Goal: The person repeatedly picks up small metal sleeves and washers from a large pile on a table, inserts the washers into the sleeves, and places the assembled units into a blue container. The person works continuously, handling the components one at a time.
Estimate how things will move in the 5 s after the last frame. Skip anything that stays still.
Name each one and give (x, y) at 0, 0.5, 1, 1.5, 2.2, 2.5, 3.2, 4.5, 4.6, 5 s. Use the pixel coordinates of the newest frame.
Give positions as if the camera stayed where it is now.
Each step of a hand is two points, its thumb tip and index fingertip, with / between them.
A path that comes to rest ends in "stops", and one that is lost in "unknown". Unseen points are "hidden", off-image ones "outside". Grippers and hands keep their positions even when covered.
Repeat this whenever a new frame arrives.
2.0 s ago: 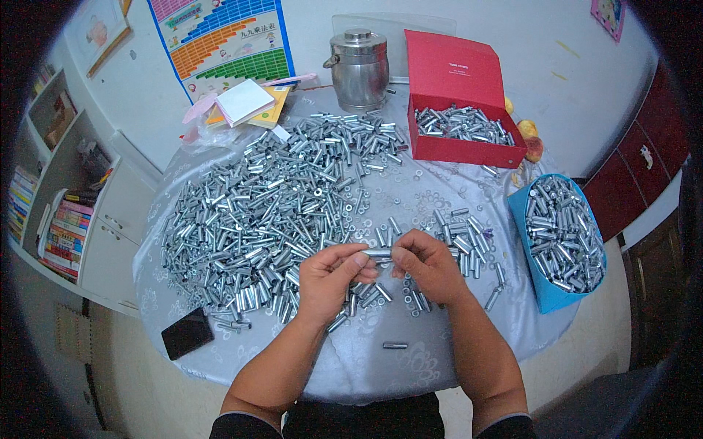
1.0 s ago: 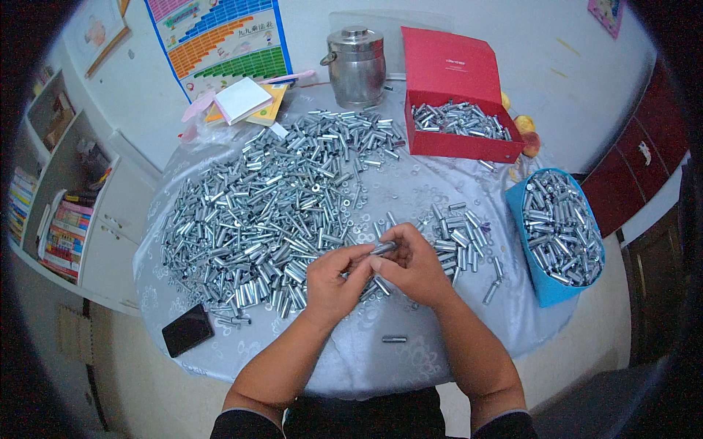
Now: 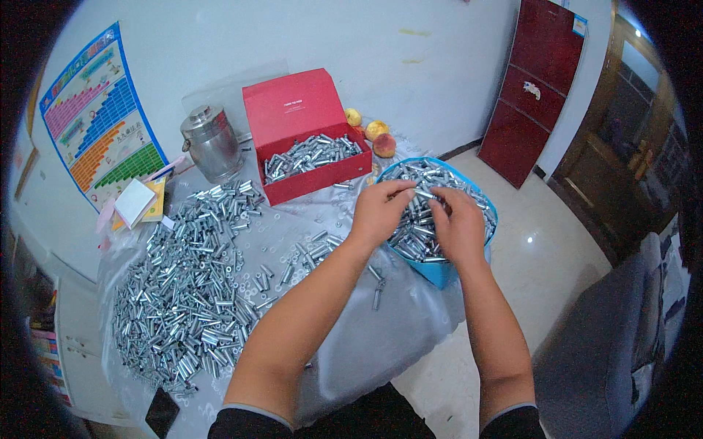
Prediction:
left hand: (410, 195)/(410, 187) (366, 209)/(363, 204) (237, 290)/(240, 287) (265, 291)/(261, 279) (242, 301)/(242, 291) (239, 301)/(238, 291) (240, 302)/(240, 291) (246, 303)/(239, 286) (248, 303)/(241, 287) (257, 308)/(252, 294)
right hand: (434, 206)/(436, 194) (430, 195)/(435, 189) (307, 261)/(306, 255) (297, 277)/(293, 268) (290, 275)/(288, 269) (277, 282)/(277, 277) (271, 299)/(266, 293) (292, 274)/(294, 269) (289, 282)/(290, 276) (284, 286)/(284, 282)

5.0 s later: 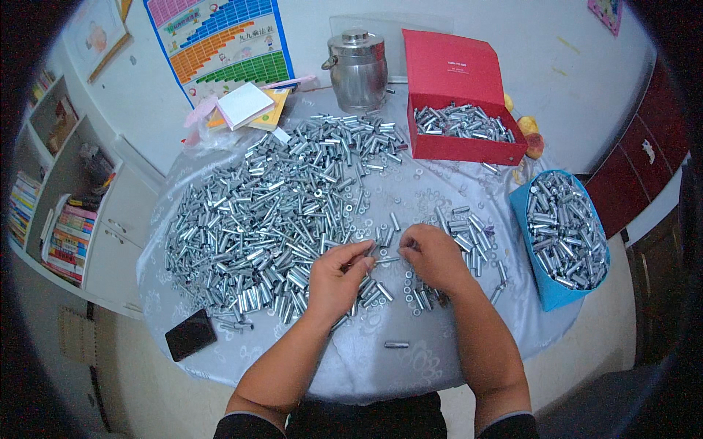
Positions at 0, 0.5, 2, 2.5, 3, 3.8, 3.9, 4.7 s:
silver metal sleeve bolt: (371, 249) (386, 252) (377, 243) stops
left hand: (369, 262)/(370, 245) (377, 267)/(379, 251) (361, 250)/(367, 243) stops
right hand: (405, 249)/(406, 244) (398, 243)/(395, 240) (415, 239)/(419, 231) (403, 239)/(402, 237) (403, 237)/(400, 233) (403, 239)/(395, 236) (406, 244)/(401, 240) (416, 280)/(414, 270)

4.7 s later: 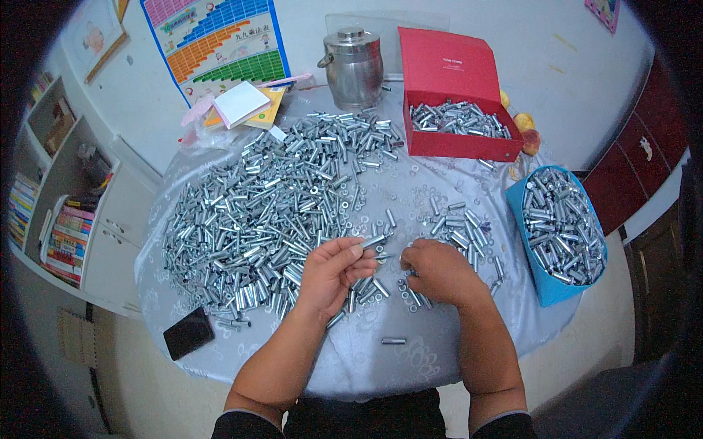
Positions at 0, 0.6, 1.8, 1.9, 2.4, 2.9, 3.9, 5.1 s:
silver metal sleeve bolt: (372, 241) (377, 245) (377, 243) (378, 244) (379, 246) (380, 247) (456, 260) (568, 254)
right hand: (412, 276)/(411, 267) (401, 246)/(399, 232) (398, 238)/(396, 246) (398, 238)/(397, 247) (397, 240)/(398, 247) (396, 242)/(397, 245) (463, 269)/(465, 258) (572, 269)/(573, 263)

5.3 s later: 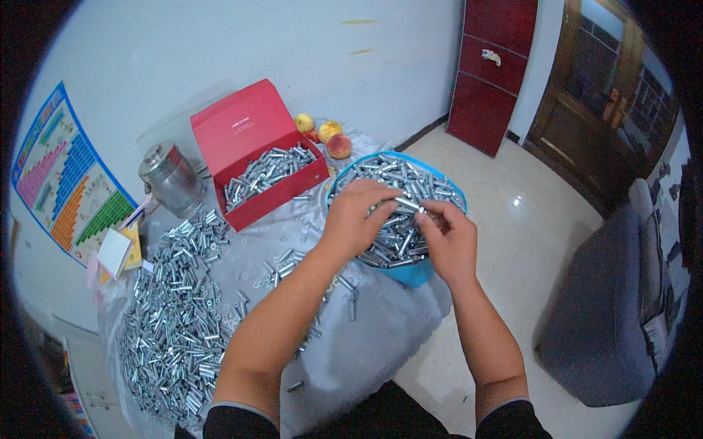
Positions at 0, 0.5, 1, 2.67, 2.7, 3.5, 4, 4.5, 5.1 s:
silver metal sleeve bolt: hidden hidden hidden (249, 306) (249, 306) (240, 318) (239, 328) (244, 313) (233, 315)
left hand: (392, 208)/(396, 193) (394, 188)/(392, 186) (344, 207)/(345, 201) (233, 320)/(233, 319) (232, 320)/(232, 318) (231, 332)/(230, 321) (235, 337)/(232, 316) (240, 320)/(243, 309) (227, 324)/(231, 313)
right hand: (421, 219)/(424, 209) (413, 201)/(415, 198) (400, 208)/(403, 204) (250, 302)/(246, 298) (251, 301)/(246, 297) (251, 319)/(243, 311) (249, 324)/(250, 322) (250, 302)/(255, 306) (277, 324)/(276, 315)

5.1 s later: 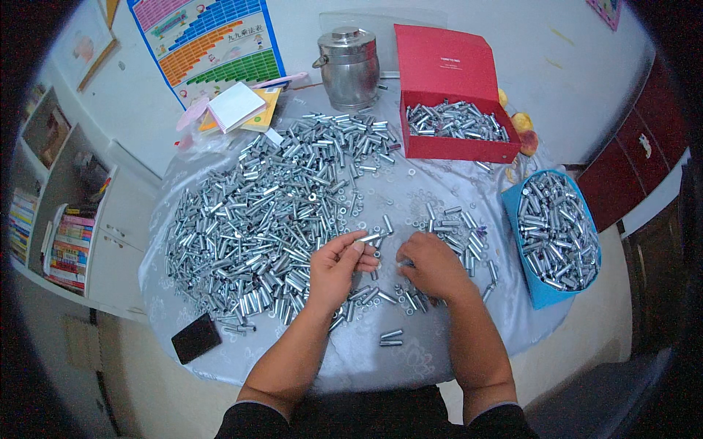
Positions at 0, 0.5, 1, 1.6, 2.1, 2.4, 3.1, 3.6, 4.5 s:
left hand: (359, 244)/(366, 234) (362, 246)/(370, 236) (365, 247)/(373, 240) (359, 244)/(371, 239) (347, 237)/(359, 235) (356, 243)/(370, 241) (342, 237)/(356, 237) (347, 237)/(359, 238) (362, 247)/(372, 241)
right hand: (402, 269)/(405, 259) (411, 241)/(415, 236) (403, 240)/(399, 237) (402, 246)/(398, 236) (413, 234)/(407, 230) (402, 236)/(397, 235) (393, 243)/(389, 236) (387, 253)/(384, 242) (396, 236)/(395, 243)

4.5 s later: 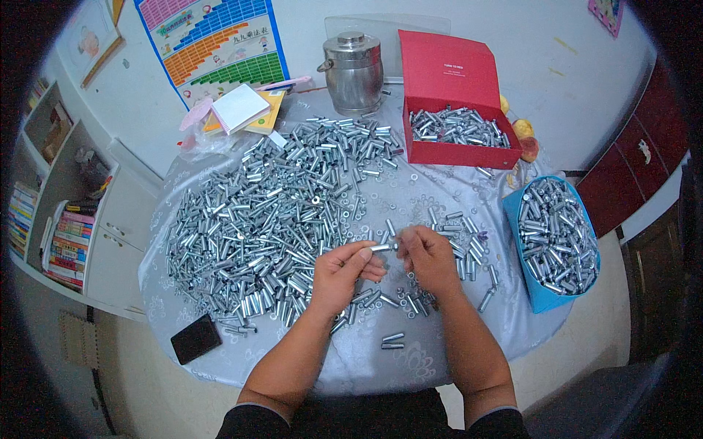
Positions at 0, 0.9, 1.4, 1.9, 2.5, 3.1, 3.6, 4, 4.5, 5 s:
silver metal sleeve bolt: (380, 248) (380, 248) (380, 249) (378, 249) (425, 259) (517, 276) (560, 271) (577, 244) hidden hidden
left hand: (365, 251)/(375, 245) (365, 251)/(375, 245) (366, 252)/(375, 244) (370, 255)/(376, 243) (412, 264)/(419, 253) (508, 278)/(511, 270) (552, 271)/(554, 264) (572, 239)/(573, 233) (559, 242)/(566, 231) (506, 250)/(511, 239)
right hand: (399, 239)/(398, 247) (395, 245)/(394, 254) (397, 243)/(396, 253) (395, 252)/(393, 244) (438, 268)/(438, 254) (523, 287)/(528, 274) (563, 284)/(567, 273) (580, 256)/(585, 248) (574, 260)/(581, 253) (539, 271)/(546, 263)

